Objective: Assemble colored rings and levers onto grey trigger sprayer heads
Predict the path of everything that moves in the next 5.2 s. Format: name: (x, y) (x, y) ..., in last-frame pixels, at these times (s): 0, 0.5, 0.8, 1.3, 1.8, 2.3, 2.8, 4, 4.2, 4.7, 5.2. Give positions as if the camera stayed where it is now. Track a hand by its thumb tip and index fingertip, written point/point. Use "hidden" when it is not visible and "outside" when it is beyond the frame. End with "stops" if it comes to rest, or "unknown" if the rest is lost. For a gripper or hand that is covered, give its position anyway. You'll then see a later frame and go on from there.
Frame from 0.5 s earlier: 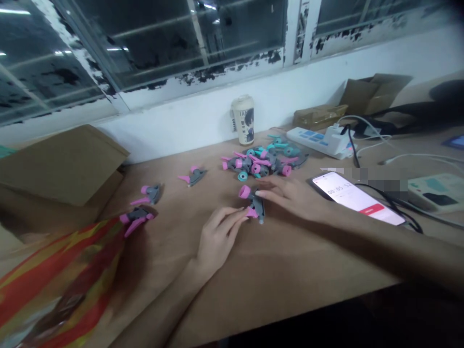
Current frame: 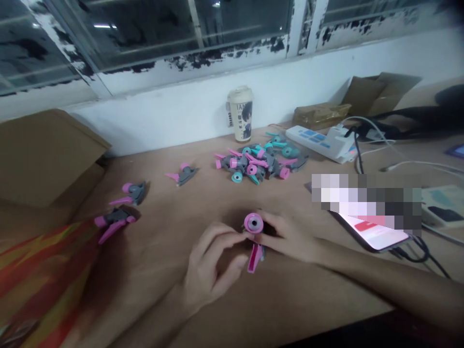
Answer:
grey sprayer head with pink ring and lever: (255, 239) (261, 244) (261, 244) (262, 253) (262, 248) (266, 242) (263, 244) (263, 245) (263, 246) (263, 253) (265, 253)
left hand: (243, 257)/(247, 240) (232, 239)/(246, 237) (246, 252)/(251, 242) (246, 254)/(251, 245) (246, 254)/(254, 241) (246, 244)/(248, 239) (239, 246)/(243, 252) (247, 238)/(244, 248) (247, 240)/(241, 247) (244, 250)/(250, 245) (248, 250)/(253, 245)
right hand: (251, 237)/(250, 235) (259, 251)/(246, 239) (260, 250)/(251, 241) (254, 261)/(245, 246) (260, 260)/(248, 246) (253, 255)/(250, 238) (257, 247)/(248, 236) (253, 255)/(248, 233) (253, 257)/(249, 235) (251, 267)/(251, 243) (251, 266)/(252, 243)

